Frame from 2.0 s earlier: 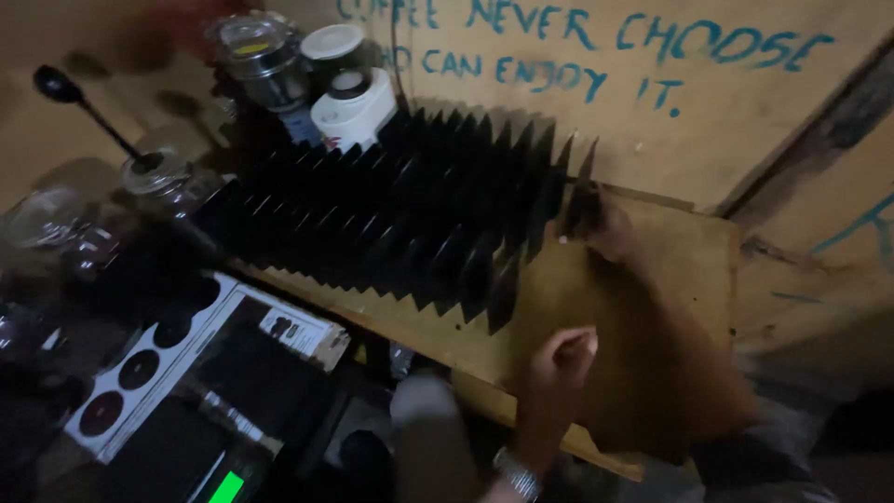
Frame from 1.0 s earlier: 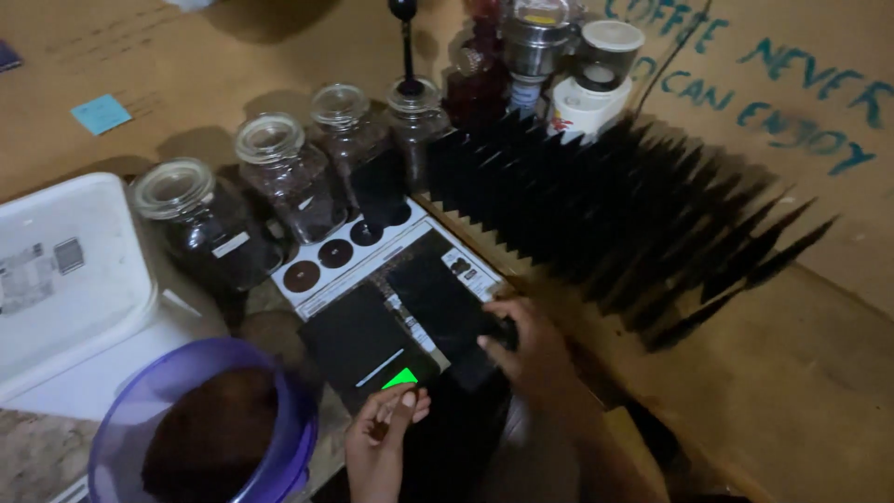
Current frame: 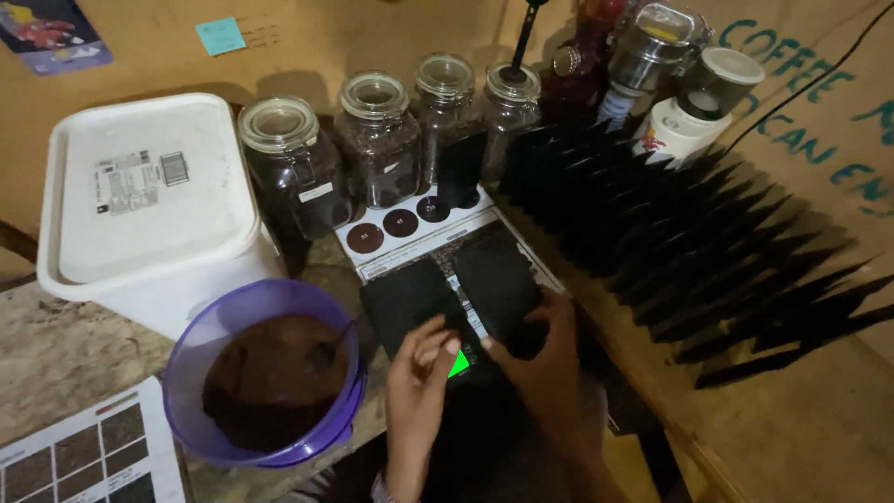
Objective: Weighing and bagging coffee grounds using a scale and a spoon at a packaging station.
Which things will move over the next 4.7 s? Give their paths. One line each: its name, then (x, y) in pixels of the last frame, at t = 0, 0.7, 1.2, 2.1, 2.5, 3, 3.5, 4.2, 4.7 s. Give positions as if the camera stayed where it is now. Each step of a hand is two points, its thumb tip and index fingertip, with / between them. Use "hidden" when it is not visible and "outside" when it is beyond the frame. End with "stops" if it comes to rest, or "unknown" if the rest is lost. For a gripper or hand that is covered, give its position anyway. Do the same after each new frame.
black stand-up pouch: (497, 286) (479, 354) (481, 369) (495, 377) (493, 379) (504, 349) (490, 304) (479, 301) (483, 311)
left hand: (453, 343)/(445, 320) (444, 323)/(443, 324) (466, 336)/(461, 327) (488, 341)/(488, 332) (485, 342)/(483, 329) (485, 328)/(479, 305) (487, 345)/(465, 301) (451, 347)/(442, 305) (461, 345)/(446, 298)
right hand: (487, 340)/(534, 294) (519, 330)/(506, 335) (514, 339)/(511, 346) (527, 347)/(521, 359) (520, 350)/(515, 364) (533, 336)/(529, 341) (494, 341)/(494, 328) (468, 349)/(464, 328) (478, 340)/(476, 330)

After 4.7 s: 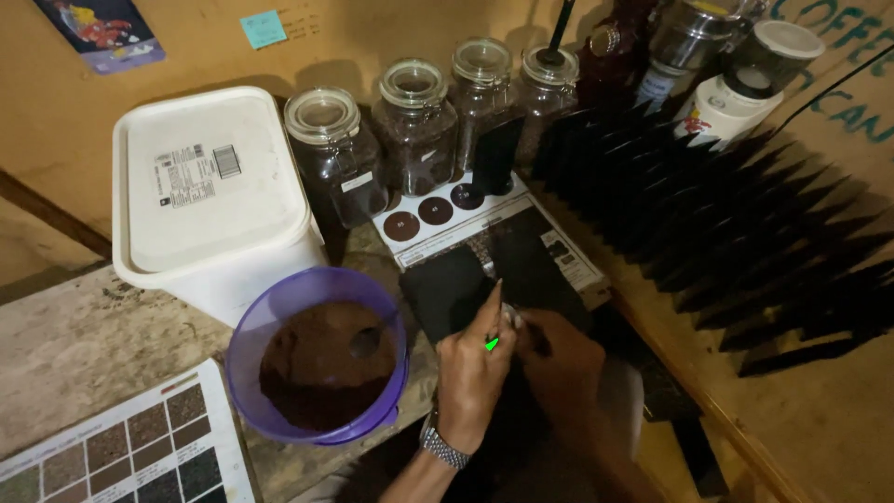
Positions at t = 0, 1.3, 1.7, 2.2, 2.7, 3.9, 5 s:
black stand-up pouch: (525, 296) (520, 301) (524, 299) (544, 301) (575, 280) (580, 300) (576, 301)
left hand: (505, 328)/(497, 279) (514, 311)/(493, 282) (500, 284)/(498, 282) (520, 286)/(475, 275) (500, 299)/(512, 296) (513, 322)/(520, 313) (513, 327)/(506, 303)
right hand: (521, 325)/(520, 314) (517, 320)/(520, 307) (536, 333)/(538, 324) (550, 321)/(554, 311) (636, 261)/(631, 270) (633, 278)/(627, 289) (633, 283)/(621, 288)

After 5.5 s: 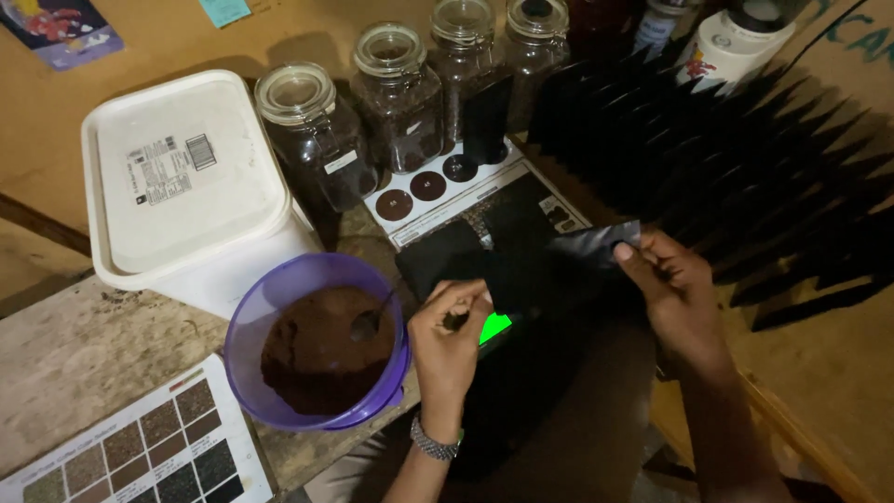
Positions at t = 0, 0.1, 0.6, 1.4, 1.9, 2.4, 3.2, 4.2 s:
black stand-up pouch: (563, 265) (560, 263) (553, 271) (560, 266) (558, 260) (504, 261) (143, 358) (109, 375)
metal spoon with dark handle: (380, 310) (380, 310) (380, 310) (380, 310) (380, 310) (380, 310) hidden (367, 291)
left hand: (488, 303)/(491, 286) (482, 298)/(488, 280) (480, 287)/(482, 289) (491, 290)/(491, 299) (468, 299)/(473, 302) (418, 311)/(421, 312) (227, 355)/(179, 328) (175, 373)/(127, 344)
right hand: (611, 242)/(606, 256) (605, 242)/(595, 253) (601, 257)/(592, 275) (632, 252)/(631, 279) (634, 238)/(621, 256) (586, 232)/(581, 258) (316, 371)/(273, 356) (344, 289)/(346, 290)

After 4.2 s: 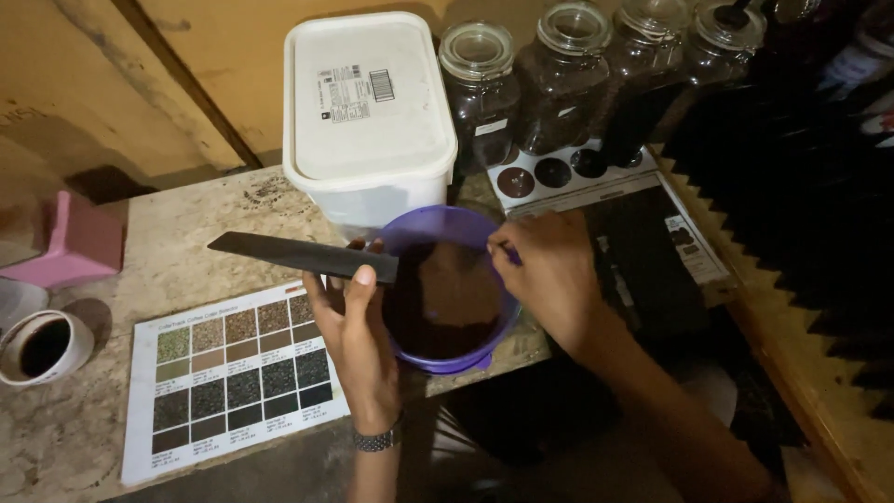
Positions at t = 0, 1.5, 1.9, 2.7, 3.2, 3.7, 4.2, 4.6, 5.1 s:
black stand-up pouch: (310, 257) (349, 258) (371, 257) (297, 269) (303, 267) (321, 261) (359, 261) (370, 264) (385, 260)
metal spoon with dark handle: (489, 256) (515, 252) (484, 251) (501, 256) (447, 297) (477, 277) (524, 256) (509, 255) (462, 263)
left hand: (369, 272)/(318, 237) (389, 252)/(369, 232) (418, 258)/(399, 238) (330, 264)/(308, 256) (332, 266)/(305, 274) (357, 259)/(341, 237) (399, 251)/(364, 230) (417, 259)/(387, 240) (427, 262)/(407, 242)
right hand: (493, 245)/(496, 247) (545, 252)/(542, 241) (507, 248)/(509, 242) (532, 261)/(514, 255) (469, 287)/(449, 296) (498, 272)/(494, 270) (555, 256)/(555, 248) (536, 255)/(534, 245) (471, 265)/(465, 255)

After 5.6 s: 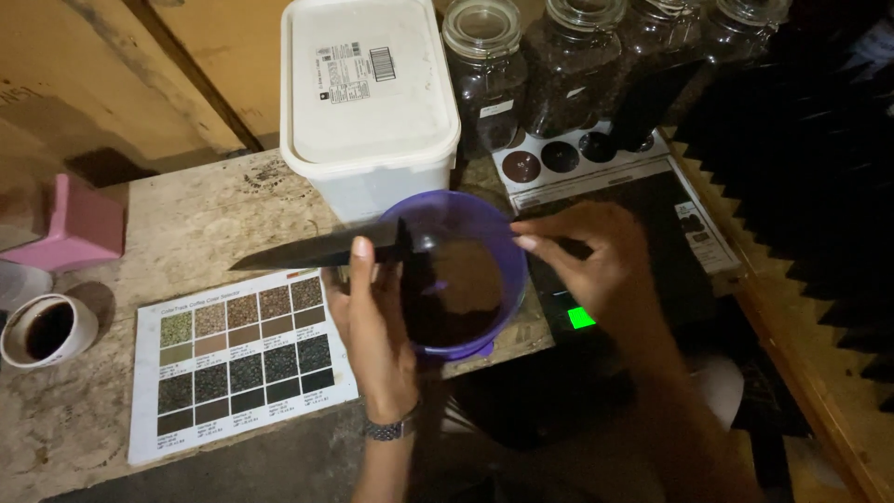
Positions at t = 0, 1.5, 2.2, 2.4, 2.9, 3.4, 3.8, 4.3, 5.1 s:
black stand-up pouch: (324, 250) (332, 249) (402, 250) (394, 253) (349, 261) (456, 268) (459, 261) (457, 240) (542, 190)
metal spoon with dark handle: (485, 238) (511, 257) (485, 250) (473, 256) (519, 236) hidden hidden hidden hidden
left hand: (364, 232)/(332, 243) (376, 229)/(330, 230) (446, 255)/(417, 233) (438, 255)/(406, 228) (366, 266)/(386, 238) (403, 257)/(480, 241) (405, 256)/(491, 258) (409, 277)/(431, 253) (450, 266)/(379, 217)
right hand: (516, 242)/(513, 232) (535, 256)/(536, 252) (496, 256)/(494, 247) (481, 261)/(479, 251) (558, 248)/(555, 226) (526, 248)/(524, 240) (511, 256)/(510, 242) (515, 209)/(519, 202) (648, 158)/(648, 149)

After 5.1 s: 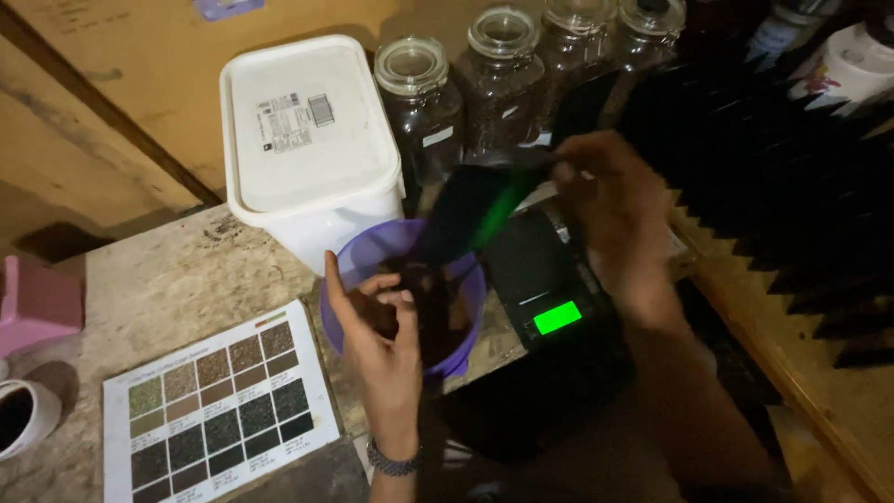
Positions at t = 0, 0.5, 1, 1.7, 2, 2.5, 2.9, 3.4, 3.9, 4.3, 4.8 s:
black stand-up pouch: (478, 210) (563, 208) (547, 233) (546, 235) (533, 236) (533, 236) (533, 236) (533, 236) (533, 236) (546, 235) (540, 238)
left hand: (398, 294)/(324, 257) (417, 294)/(351, 253) (431, 298)/(365, 258) (434, 300)/(368, 259) (437, 302)/(371, 257) (442, 300)/(375, 258) (442, 298)/(378, 258) (448, 297)/(385, 255) (435, 301)/(400, 261) (436, 305)/(408, 265) (435, 305)/(413, 266)
right hand: (558, 171)/(557, 163) (620, 179)/(622, 171) (603, 202)/(601, 198) (615, 215)/(611, 203) (613, 254)/(633, 231) (590, 278)/(627, 256) (595, 276)/(631, 251) (593, 274)/(622, 262) (606, 251)/(623, 242) (612, 218)/(611, 198) (598, 217)/(597, 208)

